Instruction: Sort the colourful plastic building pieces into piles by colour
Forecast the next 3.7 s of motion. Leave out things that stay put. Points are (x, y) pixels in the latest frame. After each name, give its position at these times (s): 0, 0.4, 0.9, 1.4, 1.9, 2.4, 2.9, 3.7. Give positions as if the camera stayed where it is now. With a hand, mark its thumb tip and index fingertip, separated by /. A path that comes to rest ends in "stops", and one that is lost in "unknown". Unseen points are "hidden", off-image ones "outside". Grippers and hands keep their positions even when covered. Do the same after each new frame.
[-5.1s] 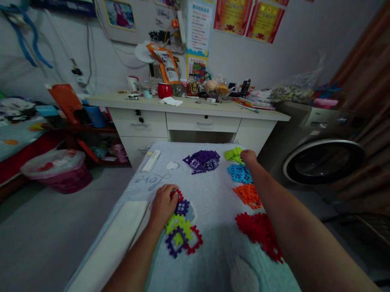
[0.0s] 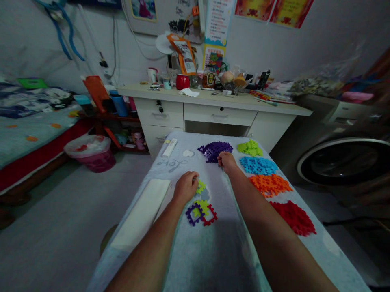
lime green square window piece: (200, 187) (200, 187) (201, 187) (214, 170) (253, 145) (250, 143) (253, 144) hidden
right hand: (218, 155)/(220, 154) (214, 165)/(215, 162) (204, 193)/(200, 182) (218, 176)/(215, 166) (255, 149)/(256, 145) (252, 145)/(255, 143) (257, 145)/(256, 141) (249, 154)/(245, 152)

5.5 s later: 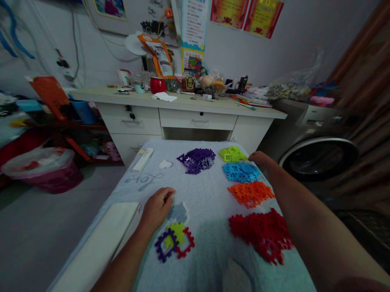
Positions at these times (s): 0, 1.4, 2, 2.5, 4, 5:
lime green solid square piece: (176, 233) (176, 233) (176, 233) (175, 236) (198, 192) (234, 164)
red square frame piece: (185, 242) (185, 242) (185, 242) (185, 242) (196, 205) (198, 204)
purple square frame piece: (166, 244) (166, 244) (166, 244) (166, 244) (180, 214) (180, 214)
left hand: (172, 197)/(175, 194) (171, 197)/(175, 194) (170, 196)/(174, 192) (168, 195)/(173, 190) (180, 204)/(183, 198) (178, 200)/(181, 197)
right hand: (250, 158)/(249, 160) (240, 151)/(238, 148) (215, 165)/(210, 164) (177, 254)/(170, 229) (197, 200)/(200, 184) unknown

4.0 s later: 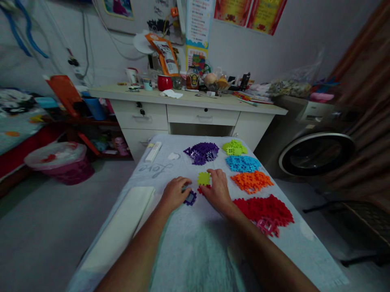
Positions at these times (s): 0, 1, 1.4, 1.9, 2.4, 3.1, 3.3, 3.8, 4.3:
lime green solid square piece: (204, 178) (236, 156) (244, 151) hidden hidden hidden hidden hidden hidden
red square frame piece: (203, 190) (205, 189) (205, 189) (205, 189) (210, 188) (274, 194) (266, 199) hidden hidden

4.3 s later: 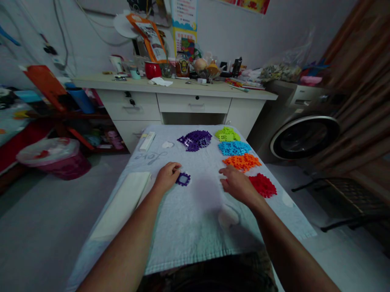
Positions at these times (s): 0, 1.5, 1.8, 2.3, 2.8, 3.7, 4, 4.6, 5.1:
purple square frame piece: (183, 179) (194, 136) (195, 135) hidden hidden hidden hidden hidden hidden
pile of red plastic pieces: (263, 186) (263, 186) (263, 186) (263, 186) (263, 186) (253, 188) (255, 190) (247, 184) (205, 167)
left hand: (179, 171)/(181, 168) (178, 169)/(181, 166) (178, 169)/(181, 166) (178, 169)/(181, 166) (178, 170)/(181, 167) (230, 205)/(225, 174) (254, 215)/(244, 175) (244, 201)/(239, 167) (205, 176)/(197, 155)
right hand: (222, 181)/(219, 174) (195, 141)/(192, 138) (197, 139)/(193, 134) (188, 170)/(185, 166) (194, 183)/(192, 178) unknown

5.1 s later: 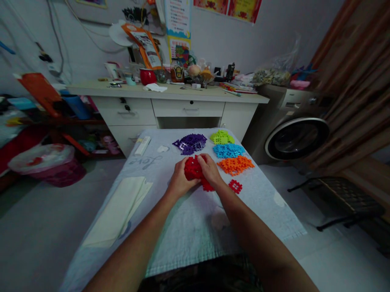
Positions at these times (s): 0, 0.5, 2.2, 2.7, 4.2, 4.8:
pile of red plastic pieces: (195, 170) (192, 173) (192, 170) (185, 168) (180, 159) (180, 157)
pile of orange plastic pieces: (236, 165) (236, 165) hidden (203, 172) (192, 183) (193, 182)
left hand: (199, 179)/(190, 159) (186, 173)/(176, 161) (188, 181)/(184, 167) (184, 175)/(183, 165) (179, 171)/(175, 161) (190, 182)/(185, 165)
right hand: (200, 157)/(198, 158) (224, 185)/(225, 175) unknown

